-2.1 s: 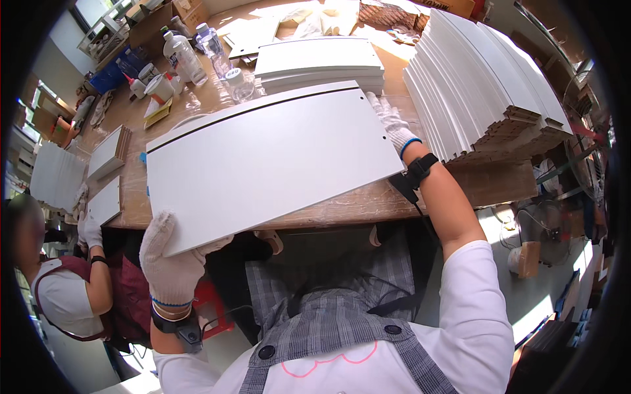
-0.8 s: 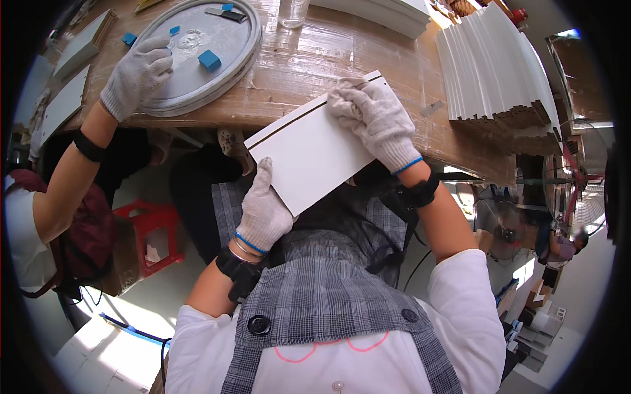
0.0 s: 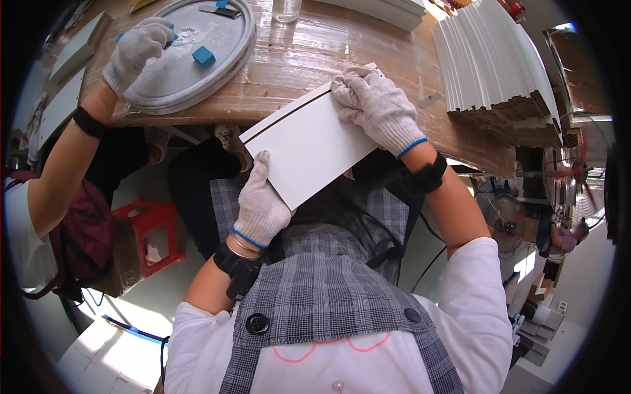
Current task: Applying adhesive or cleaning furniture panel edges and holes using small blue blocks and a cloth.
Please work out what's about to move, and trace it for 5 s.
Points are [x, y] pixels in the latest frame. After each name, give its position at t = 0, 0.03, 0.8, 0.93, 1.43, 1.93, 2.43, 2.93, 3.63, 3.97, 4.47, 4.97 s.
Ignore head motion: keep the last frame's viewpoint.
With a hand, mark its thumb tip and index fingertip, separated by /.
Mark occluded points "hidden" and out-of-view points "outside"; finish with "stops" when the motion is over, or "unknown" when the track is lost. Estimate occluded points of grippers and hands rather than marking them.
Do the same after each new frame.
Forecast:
white grooved furniture panel: hidden hidden hidden hidden [318, 138] [324, 129] [331, 128] [319, 129] [341, 101] [357, 113] [339, 141] [330, 135]
beige wiping cloth: [347, 91] [348, 91] [328, 88] [317, 88] [326, 81] [395, 72] [270, 112] [388, 118] [441, 101] [323, 134] [437, 58] [407, 72]
right hand: [355, 105]/[351, 80] [355, 105]/[351, 80] [322, 101]/[332, 79] [314, 101]/[324, 86] [324, 92]/[331, 67] [393, 81]/[403, 69] [268, 141]/[269, 90] [399, 141]/[399, 116] [454, 109]/[491, 76] [360, 134]/[363, 86] [507, 99]/[506, 60] [415, 82]/[417, 73]

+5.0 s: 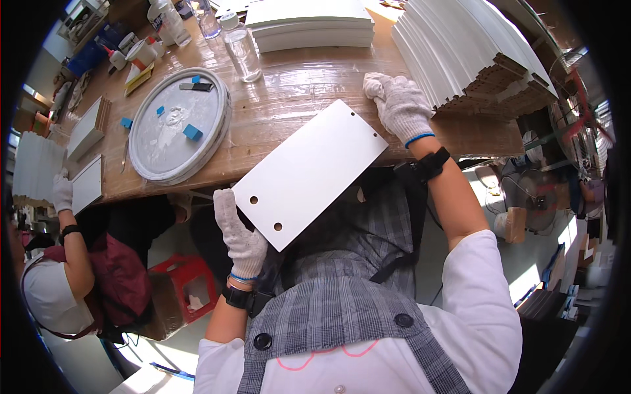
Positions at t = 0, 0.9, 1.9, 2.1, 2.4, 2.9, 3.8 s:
white grooved furniture panel: [311, 172] [295, 164] [303, 165] [302, 167] [304, 164] [299, 168] [295, 174]
beige wiping cloth: [376, 87] [279, 238] [385, 73] [366, 67] stops
thin metal scraper blade: [401, 108] [401, 108] [401, 108] [401, 108] hidden hidden [388, 124]
left hand: [263, 213]/[236, 191] [226, 205]/[261, 184] [247, 200]/[258, 188] [244, 203]/[255, 192] [248, 200]/[258, 190] [275, 188]/[288, 183] [266, 208]/[279, 199]
right hand: [380, 95]/[380, 85] [289, 253]/[256, 239] [386, 58]/[381, 49] [393, 48]/[406, 44] [399, 104]/[414, 106] [388, 83]/[393, 86] [393, 133]/[395, 127]

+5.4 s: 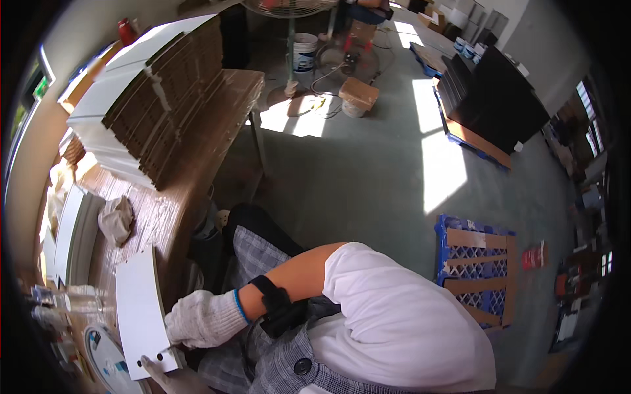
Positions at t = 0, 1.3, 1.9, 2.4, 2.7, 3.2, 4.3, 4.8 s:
white grooved furniture panel: [141, 310] hidden hidden hidden hidden [109, 283] [164, 302] [157, 315]
thin metal scraper blade: hidden hidden hidden hidden hidden [230, 189] [159, 287] [181, 368]
left hand: [160, 358]/[140, 352] [200, 91]/[203, 82] [192, 89]/[194, 80] [192, 85]/[193, 75] [183, 88]/[183, 77] [96, 327]/[82, 317] [196, 331]/[192, 324] [174, 370]/[179, 346]
right hand: [190, 341]/[185, 337] [276, 162]/[268, 153] [263, 174]/[253, 169] [261, 179]/[252, 174] [265, 185]/[257, 184] [249, 196]/[245, 199] [172, 266]/[170, 264] [191, 342]/[186, 340]

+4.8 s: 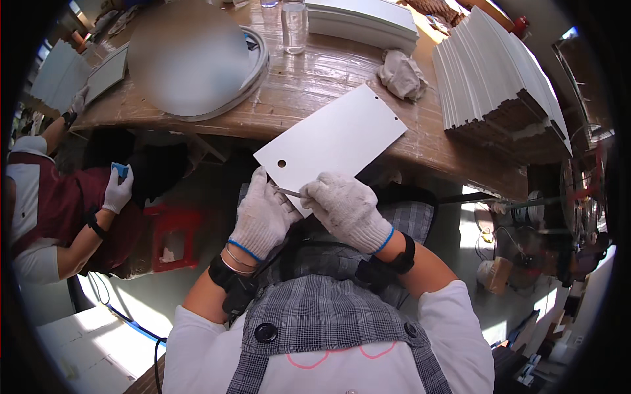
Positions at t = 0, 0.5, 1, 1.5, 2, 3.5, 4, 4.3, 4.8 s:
white grooved furniture panel: [333, 146] [339, 150] [336, 155] [337, 152] [336, 150] [335, 150] [338, 152] [334, 154] [344, 154]
thin metal scraper blade: [289, 192] [311, 156] [329, 128] [314, 138] [281, 160] [423, 108] [431, 124] stops
small blue block: [231, 81] [231, 81] [231, 81] [231, 81] [231, 81] [231, 81] [232, 81] [250, 95] [381, 184]
left hand: [262, 168]/[292, 170] [282, 185]/[297, 183] [292, 194]/[301, 190] [294, 195]/[306, 188] [251, 182]/[296, 185] [260, 181]/[284, 179] [286, 178]/[305, 180] [288, 175]/[307, 178] [308, 179]/[318, 175]
right hand: [318, 196]/[319, 190] [336, 164]/[337, 160] [351, 129]/[353, 124] [330, 156]/[321, 143] [313, 178]/[301, 164] [424, 116]/[431, 108] [233, 86]/[249, 74] [258, 107]/[257, 92] [386, 196]/[379, 165]

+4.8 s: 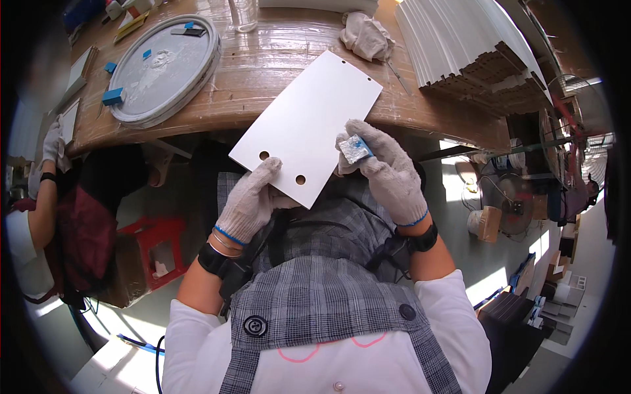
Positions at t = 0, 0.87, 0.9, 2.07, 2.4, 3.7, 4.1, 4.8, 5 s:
white grooved furniture panel: [309, 123] [323, 131] [322, 131] [322, 130] [322, 130] [322, 127] [299, 112] [284, 154] [295, 147]
small blue block: [356, 149] [368, 204] [368, 204] [370, 204] [371, 204] [385, 196] [411, 169] [266, 147] [376, 63]
left hand: [275, 159]/[286, 152] [306, 162]/[316, 161] [306, 160]/[316, 160] [312, 166]/[319, 163] [312, 165]/[319, 162] [303, 169]/[308, 164] [273, 183]/[267, 166] [249, 197]/[196, 173] [256, 188]/[242, 172]
right hand: [364, 161]/[349, 128] [361, 214]/[369, 179] [361, 214]/[369, 179] [366, 213]/[374, 179] [366, 216]/[375, 180] [380, 208]/[392, 173] [415, 173]/[425, 141] [283, 131]/[260, 129] [386, 61]/[376, 59]

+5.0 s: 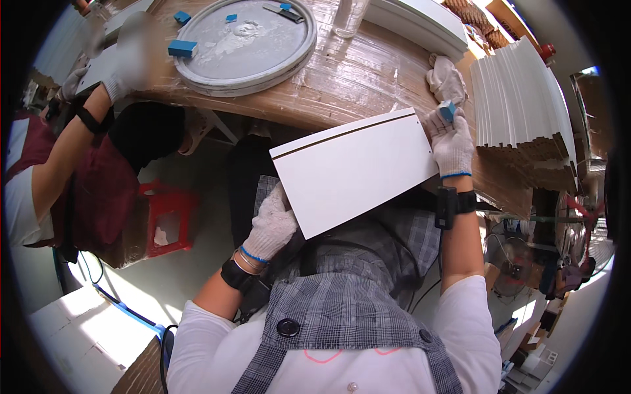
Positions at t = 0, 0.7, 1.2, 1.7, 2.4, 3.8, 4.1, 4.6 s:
white grooved furniture panel: [355, 169] [345, 166] [417, 115] [542, 125] [544, 92] stops
beige wiping cloth: [446, 79] [446, 79] [446, 79] [446, 79] [446, 79] [446, 79] [442, 79] [506, 91]
small blue block: [447, 112] [258, 55] stops
white grooved furniture panel: [424, 12] [424, 12] [424, 12] [424, 12] [424, 12] outside outside [389, 92]
left hand: [309, 201]/[295, 178] [263, 169]/[284, 163] [364, 158]/[374, 136] [553, 176]/[546, 140] [551, 129]/[546, 101] outside unknown
right hand: [457, 114]/[449, 109] [245, 104]/[252, 59] [403, 253]/[408, 197] [551, 195]/[550, 184] [524, 188]/[513, 177] [447, 32]/[438, 33] [429, 68]/[447, 54] [516, 97]/[507, 84]

